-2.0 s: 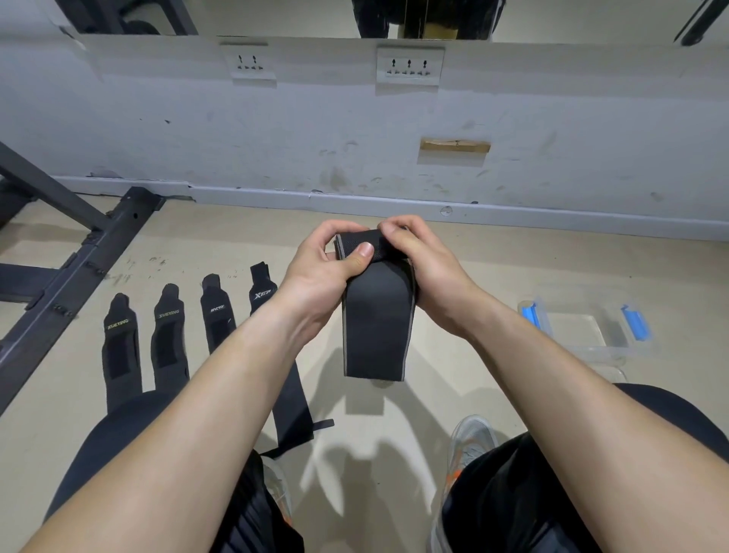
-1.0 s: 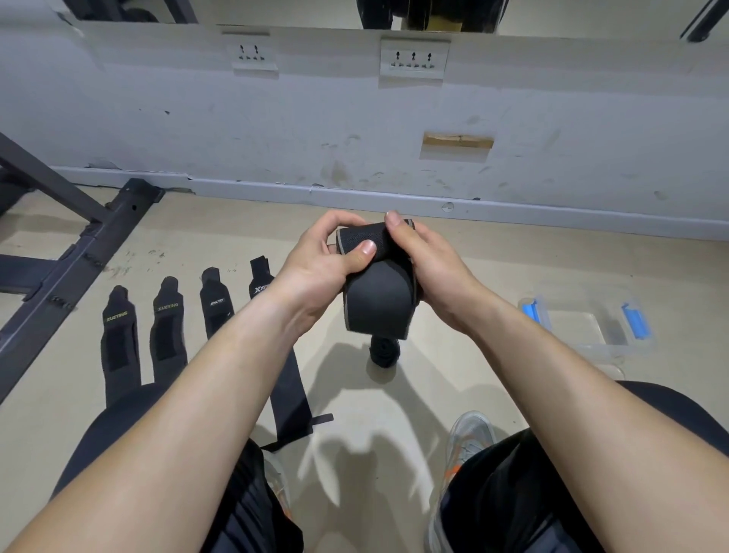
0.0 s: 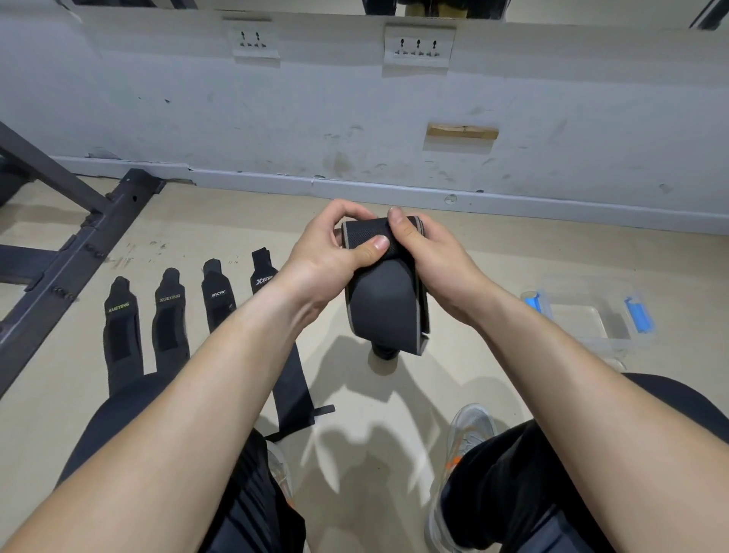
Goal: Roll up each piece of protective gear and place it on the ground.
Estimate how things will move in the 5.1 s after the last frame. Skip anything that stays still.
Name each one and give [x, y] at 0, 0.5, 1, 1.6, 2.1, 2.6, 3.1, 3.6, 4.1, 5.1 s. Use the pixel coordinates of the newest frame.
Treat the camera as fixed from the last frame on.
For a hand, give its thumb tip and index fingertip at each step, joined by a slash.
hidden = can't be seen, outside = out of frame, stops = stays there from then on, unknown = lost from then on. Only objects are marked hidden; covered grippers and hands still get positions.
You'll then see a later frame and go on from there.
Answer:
black wrist wrap with grey edging: [385, 277] [382, 268] [387, 260] [409, 236] [418, 237] [405, 247] [374, 272] [380, 276] [380, 279] [369, 257]
left hand: [382, 244]/[375, 225] [376, 212]/[394, 236] [381, 240]/[377, 216] [405, 227]/[402, 257] [400, 256]/[411, 259] [395, 309]/[384, 297] [371, 219]/[372, 236] [383, 237]/[370, 228] [379, 227]/[368, 231] [367, 230]/[355, 221]
right hand: [384, 208]/[376, 232] [387, 227]/[393, 216] [390, 204]/[376, 226] [437, 196]/[416, 208] [450, 203]/[431, 214] [437, 189]/[429, 200] [377, 237]/[385, 219] [385, 210]/[380, 230] [386, 217]/[393, 244] [372, 229]/[376, 222]

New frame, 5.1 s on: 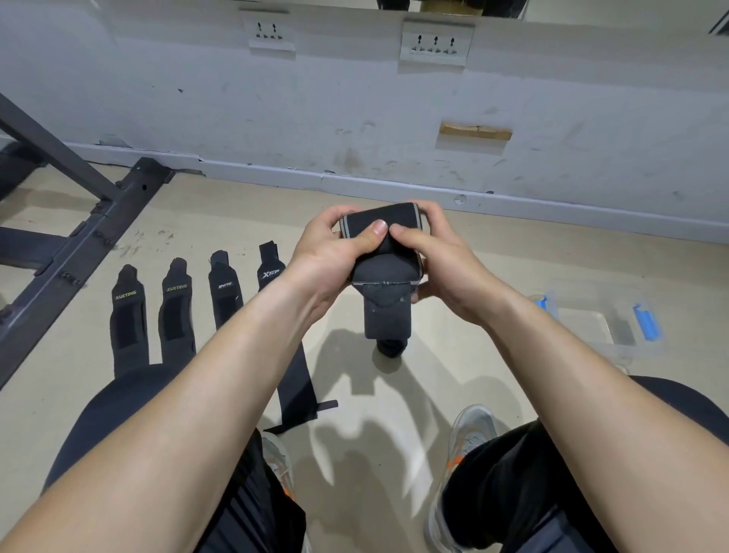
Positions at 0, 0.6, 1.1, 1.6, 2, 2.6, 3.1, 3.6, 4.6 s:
black wrist wrap with grey edging: [384, 253] [364, 205] [382, 220] [385, 228] [376, 230] [380, 244] [397, 257] [399, 264] [386, 269]
left hand: [383, 226]/[370, 216] [360, 205]/[337, 184] [382, 226]/[366, 202] [373, 220]/[368, 218] [380, 234]/[364, 218] [382, 246]/[383, 224] [393, 219]/[404, 245] [406, 250]/[395, 232] [368, 258]/[387, 251]
right hand: [389, 225]/[393, 218] [381, 241]/[378, 246] [388, 245]/[385, 248] [390, 243]/[387, 245] [399, 244]/[407, 235] [405, 249]/[391, 239] [401, 236]/[406, 237] [401, 239]/[403, 236] [380, 281]/[386, 248]

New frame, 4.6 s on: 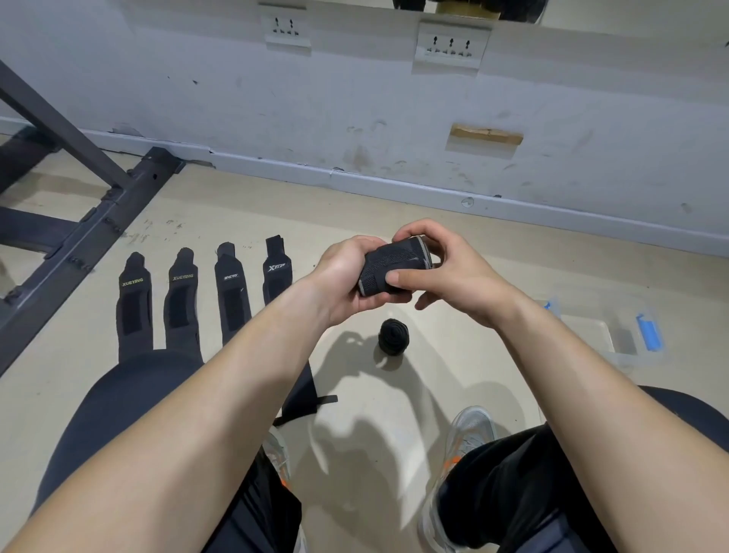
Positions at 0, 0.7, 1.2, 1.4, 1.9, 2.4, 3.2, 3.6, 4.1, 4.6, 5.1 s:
black wrist wrap with grey edging: [394, 266] [391, 284] [368, 315] [364, 316] [357, 326] stops
black wrist wrap with white XTEP logo: [278, 282] [278, 282] [278, 282] [278, 282] [278, 282] [242, 293] [221, 285] [192, 319] [256, 316] [372, 298] [391, 262]
left hand: [377, 254]/[396, 248] [389, 254]/[392, 277] [334, 315]/[338, 324] [315, 333]/[319, 341] [304, 359]/[310, 357] [284, 390]/[276, 383] [293, 355]/[294, 371] [289, 311]/[279, 323] [278, 227]/[269, 235] [332, 191]/[338, 203] [388, 194]/[384, 183]
right hand: [388, 277]/[396, 245] [393, 266]/[395, 280] [365, 318]/[380, 304] [363, 323]/[370, 306] [355, 331]/[362, 319] [313, 377]/[316, 365] [310, 360]/[320, 351] [312, 308]/[309, 310] [318, 256]/[300, 230] [375, 220]/[369, 227] [417, 203]/[398, 212]

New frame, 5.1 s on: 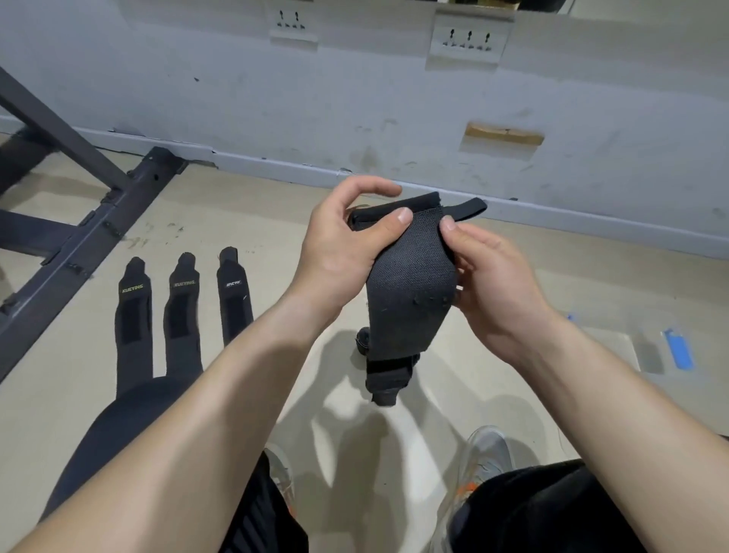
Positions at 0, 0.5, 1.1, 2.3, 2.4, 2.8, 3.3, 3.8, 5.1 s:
black wrist wrap with white XTEP logo: [408, 291] [400, 297] [397, 294] [428, 295] [429, 295] [418, 295] [414, 301] [402, 301] [395, 308]
left hand: [406, 213]/[400, 201] [395, 217]/[396, 217] [401, 219]/[380, 216] [373, 255]/[399, 252] [370, 261]/[398, 251] [396, 238]/[398, 230] [403, 243]/[383, 242] [393, 237]/[397, 235] [389, 241]/[395, 239]
right hand: [439, 223]/[417, 233] [434, 221]/[411, 233] [427, 222]/[406, 236] [441, 229]/[437, 235] [441, 229]/[438, 235] [432, 231]/[423, 236] [423, 238]/[421, 240] [430, 229]/[422, 229] [409, 242]/[406, 242]

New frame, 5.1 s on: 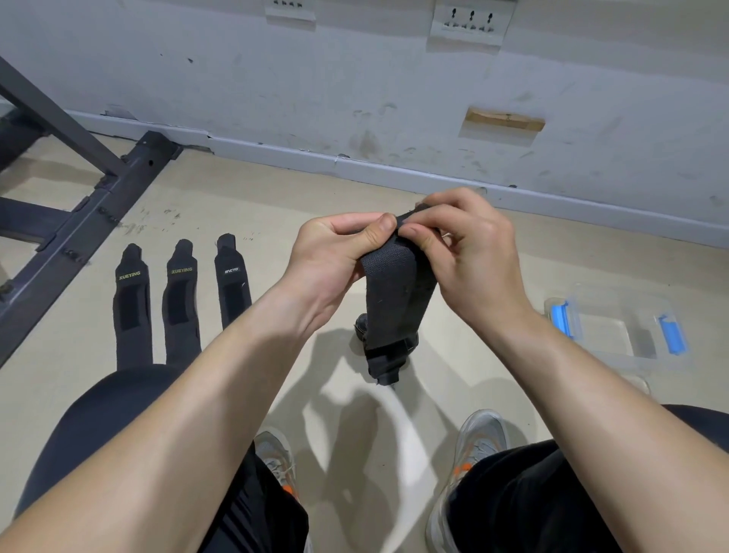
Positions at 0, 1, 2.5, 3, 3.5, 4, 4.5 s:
left hand: [392, 223]/[397, 222] [400, 226]/[398, 220] [392, 232]/[397, 232] [394, 248]/[398, 226] [395, 223]/[403, 239] [396, 244]/[395, 220] [406, 218]/[405, 238]
right hand: [411, 225]/[408, 225] [406, 236]/[412, 224] [411, 234]/[407, 227] [406, 226]/[406, 234] [406, 237]/[406, 225] [416, 210]/[387, 236] [411, 225]/[407, 231]

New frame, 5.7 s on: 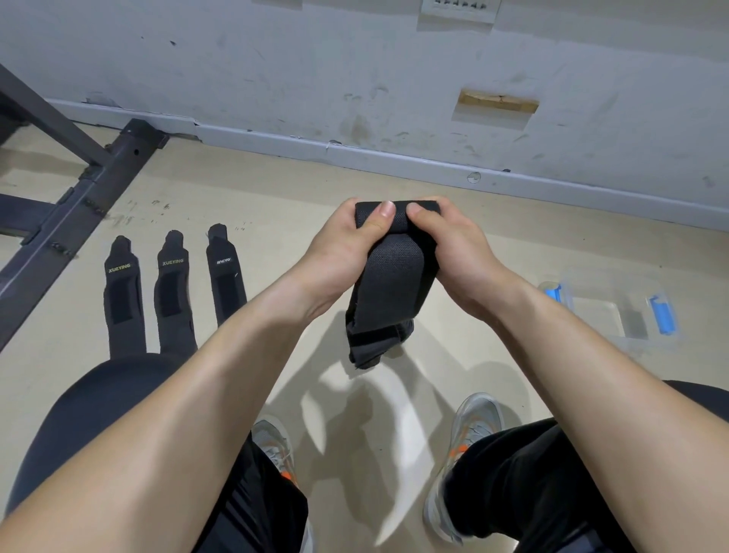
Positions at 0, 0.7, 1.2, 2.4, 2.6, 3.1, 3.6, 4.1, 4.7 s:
black wrist wrap with white XTEP logo: [391, 276] [396, 270] [394, 260] [400, 267] [388, 271] [395, 261] [383, 267] [395, 270] [399, 278]
left hand: [394, 201]/[397, 215] [396, 190]/[400, 208] [392, 214]/[392, 196] [400, 224]/[389, 205] [394, 191]/[399, 220] [393, 223]/[387, 203] [386, 210]/[380, 204] [398, 233]/[390, 204] [392, 213]/[393, 220]
right hand: [406, 206]/[401, 210] [410, 201]/[405, 208] [410, 186]/[385, 209] [408, 197]/[393, 215] [401, 206]/[399, 218] [406, 194]/[382, 215] [392, 209]/[395, 214] [397, 194]/[393, 217] [400, 209]/[403, 210]

